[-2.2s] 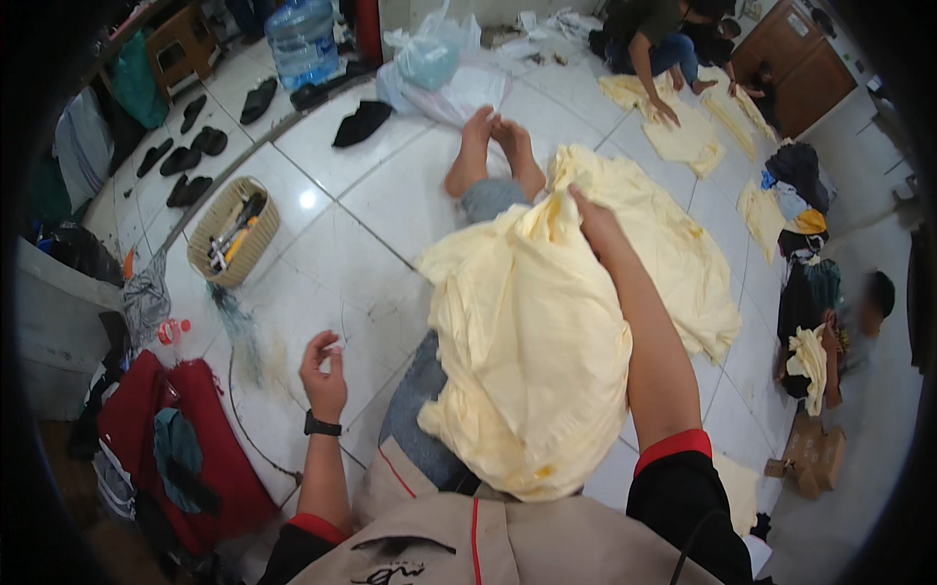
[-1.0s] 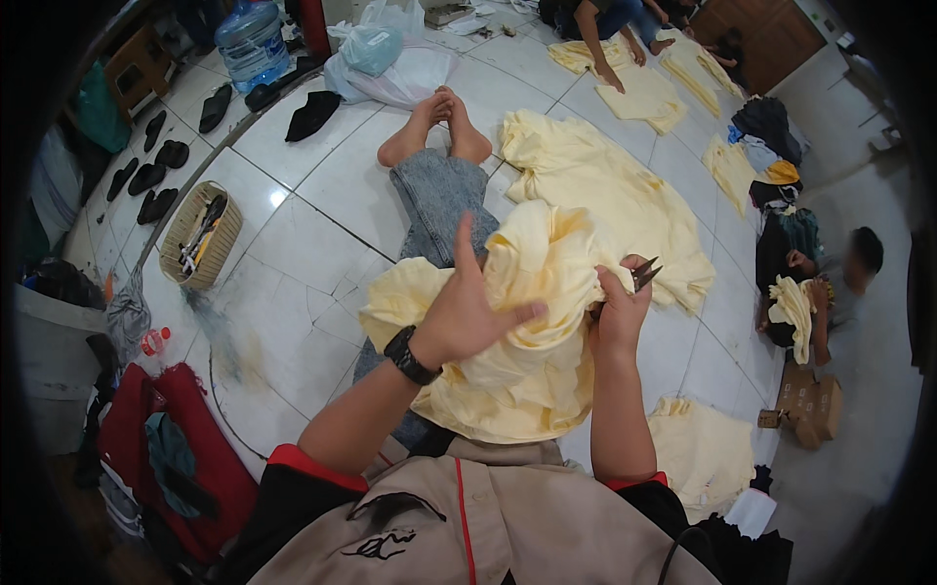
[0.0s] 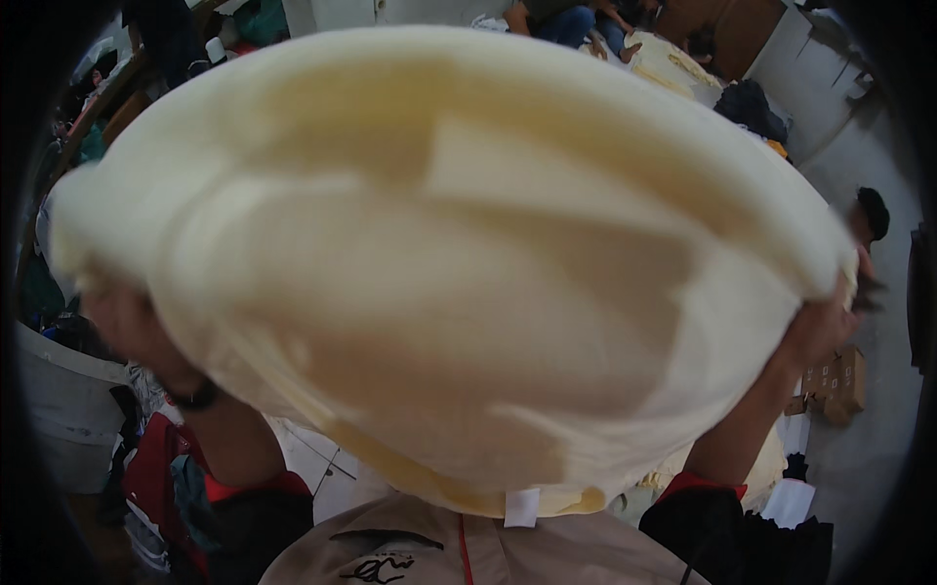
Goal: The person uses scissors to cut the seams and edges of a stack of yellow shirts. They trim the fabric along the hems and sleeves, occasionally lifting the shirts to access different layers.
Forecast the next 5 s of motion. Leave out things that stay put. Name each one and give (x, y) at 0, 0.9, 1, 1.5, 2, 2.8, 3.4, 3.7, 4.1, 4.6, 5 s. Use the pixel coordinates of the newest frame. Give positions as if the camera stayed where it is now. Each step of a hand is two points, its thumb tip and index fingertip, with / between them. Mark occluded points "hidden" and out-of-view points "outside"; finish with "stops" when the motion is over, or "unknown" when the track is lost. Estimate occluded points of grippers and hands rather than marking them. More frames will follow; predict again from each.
stack of pale yellow shirts: (461, 263) (461, 348) (465, 347) (460, 343) (459, 342) (466, 343) (461, 348) (453, 349) (449, 347) (437, 352) (438, 350)
small red-handled scissors: (867, 294) (576, 373) (566, 330) (565, 329) (554, 336) (527, 361) (546, 362) (570, 330) (552, 333) (565, 327) (479, 339)
left hand: (143, 239)/(140, 202) (394, 368)/(391, 366) (392, 360)/(388, 358) (518, 348)/(520, 333) (506, 347)/(503, 348) (499, 335)/(492, 337) (360, 341)/(366, 344) (327, 390)/(322, 383) (507, 349)/(510, 340) (302, 404)/(297, 395) (421, 358)/(418, 347)
right hand: (819, 264)/(835, 243) (560, 375)/(562, 357) (551, 338)/(558, 322) (552, 335)/(562, 322) (540, 341)/(550, 331) (525, 372)/(532, 348) (541, 374)/(550, 352) (555, 340)/(568, 323) (543, 339)/(551, 329) (545, 337)/(559, 319) (467, 353)/(475, 331)

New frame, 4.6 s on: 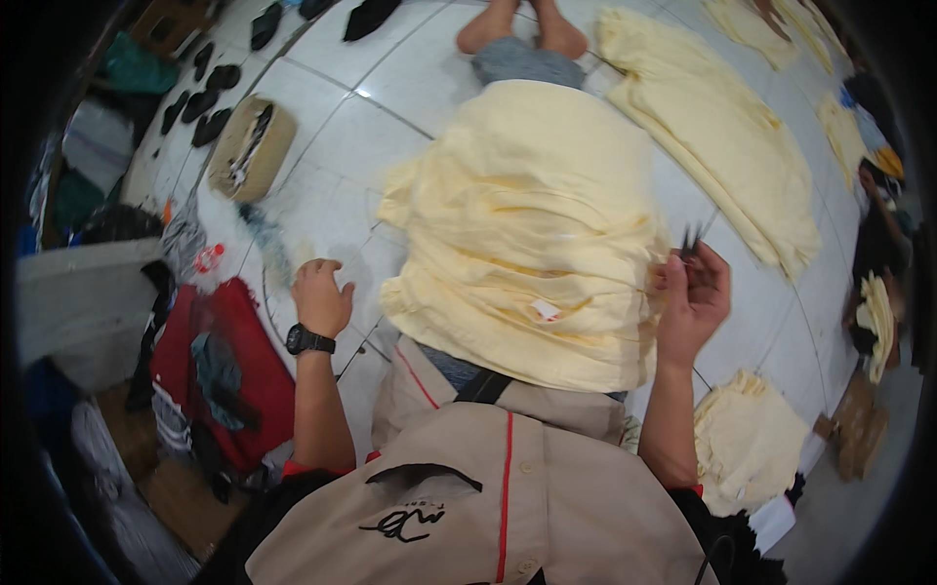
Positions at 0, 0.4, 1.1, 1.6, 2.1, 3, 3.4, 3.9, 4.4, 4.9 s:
stack of pale yellow shirts: (524, 237) (524, 235) (529, 233) (526, 233) (526, 233) (535, 231) (544, 235) stops
small red-handled scissors: (690, 253) (584, 234) (519, 249) (511, 248) (508, 249) (684, 266) (625, 272) (684, 330) (661, 349) (615, 327)
left hand: (344, 274)/(340, 263) (502, 241)/(501, 226) (483, 221)/(482, 226) (485, 222)/(484, 226) (483, 223)/(483, 228) (526, 261)/(537, 235) (502, 310)/(511, 306) (592, 318)/(583, 297) (576, 309)/(579, 308) (575, 320)/(575, 322)
right hand: (663, 256)/(685, 240) (564, 248)/(580, 223) (535, 264)/(534, 255) (532, 260)/(528, 253) (521, 260)/(525, 254) (665, 268)/(662, 264) (610, 286)/(645, 292) (656, 302)/(674, 333) (636, 342)/(656, 333) (608, 351)/(629, 315)

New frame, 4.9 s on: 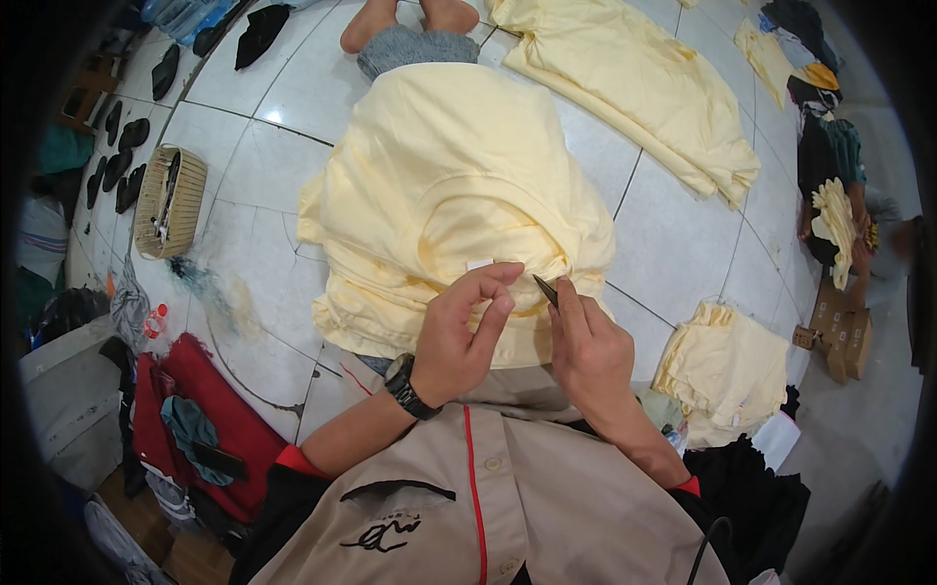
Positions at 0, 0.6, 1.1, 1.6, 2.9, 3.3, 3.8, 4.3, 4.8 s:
stack of pale yellow shirts: (457, 216) (445, 215) (436, 219) stops
small red-handled scissors: (550, 294) (523, 294) (510, 269) (452, 266) (535, 245) (528, 252) (515, 270) (456, 305) (443, 301)
left hand: (504, 297)/(506, 299) (392, 228)/(381, 231) (353, 242)/(372, 228) (375, 253)/(378, 234) (285, 307)/(275, 294) (423, 289)/(424, 271) (431, 293)/(422, 280) (421, 301)/(419, 296) (420, 306)/(416, 299)
right hand: (550, 319)/(562, 279) (514, 286)/(503, 256) (493, 280)/(486, 253) (430, 279)/(424, 256) (522, 259)/(530, 215) (513, 267)/(520, 227) (503, 284)/(505, 238) (479, 320)/(462, 287) (471, 329)/(451, 290)

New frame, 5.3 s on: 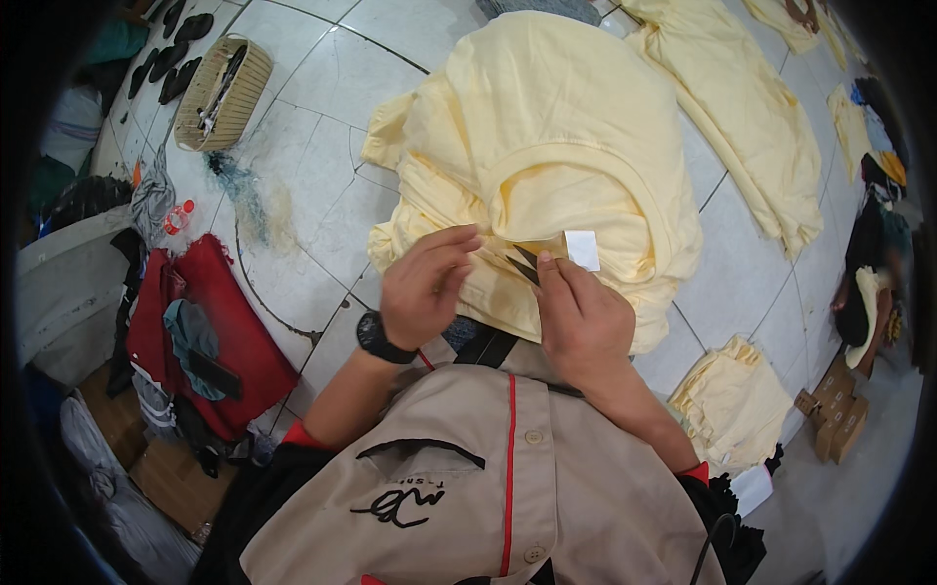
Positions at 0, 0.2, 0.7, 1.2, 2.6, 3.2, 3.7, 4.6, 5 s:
stack of pale yellow shirts: (539, 175) (539, 175) (558, 182) (573, 186) (569, 179) (548, 178) (541, 179) (541, 175) (553, 179)
small red-handled scissors: (531, 269) (630, 280) (723, 274) (678, 268) (615, 237) (607, 214) (584, 220) (522, 213) (681, 253)
left hand: (467, 258)/(466, 253) (308, 251)/(306, 243) (441, 148)/(450, 133) (485, 227)/(500, 189) (591, 223)/(587, 223) (428, 200)/(428, 187) (490, 198)/(490, 181) (417, 191)/(415, 184) (473, 210)/(470, 170)
right hand: (546, 294)/(544, 254) (612, 287)/(635, 251) (704, 259)/(706, 250) (656, 271)/(666, 245) (627, 280)/(632, 240) (586, 230)/(599, 190) (569, 231)/(579, 201) (535, 231)/(533, 199) (658, 246)/(671, 218)

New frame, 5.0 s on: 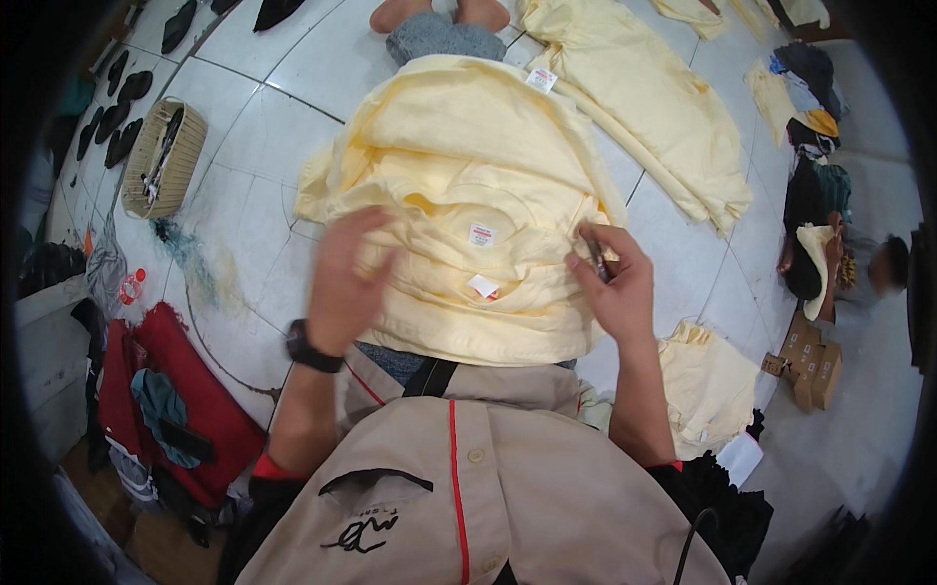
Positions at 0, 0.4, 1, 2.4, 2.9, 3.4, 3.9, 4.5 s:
small red-handled scissors: (597, 256) (587, 313) (637, 272) (537, 316) (532, 324) (525, 323) (442, 247) (435, 296)
left hand: (396, 254)/(387, 218) (483, 324)/(482, 312) (493, 277)/(486, 288) (512, 330)/(510, 336) (261, 290)/(251, 283) (358, 215)/(381, 210) (363, 234)/(384, 217) (395, 272)/(396, 254)
right hand: (573, 255)/(582, 226) (569, 314)/(572, 305) (596, 268)/(601, 270) (546, 336)/(555, 315) (522, 313)/(528, 273) (532, 319)/(533, 308) (404, 251)/(412, 228) (405, 294)/(404, 277)

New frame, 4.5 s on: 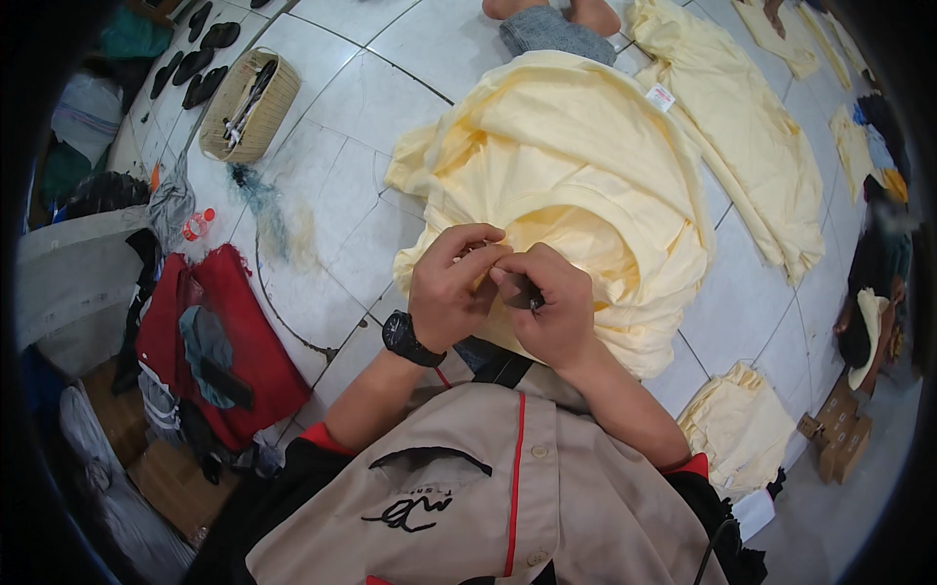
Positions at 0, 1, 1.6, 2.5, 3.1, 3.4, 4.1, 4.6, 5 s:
small red-handled scissors: (530, 292) (539, 274) (509, 269) (507, 267) (681, 306) (722, 300) (676, 247) (664, 267) (658, 241)
left hand: (493, 260)/(499, 243) (439, 263)/(432, 260) (482, 268)/(480, 253) (463, 265)/(462, 260) (478, 239)/(498, 210) (422, 186)/(425, 175) (530, 209)/(531, 190) (633, 225)/(634, 217) (599, 216)/(596, 214)
right hand: (500, 284)/(504, 268) (546, 286)/(552, 247) (534, 300)/(529, 261) (529, 299)/(529, 260) (670, 309)/(675, 277) (706, 288)/(705, 272) (670, 249)/(684, 229) (654, 272)/(674, 249) (660, 267)/(674, 242)

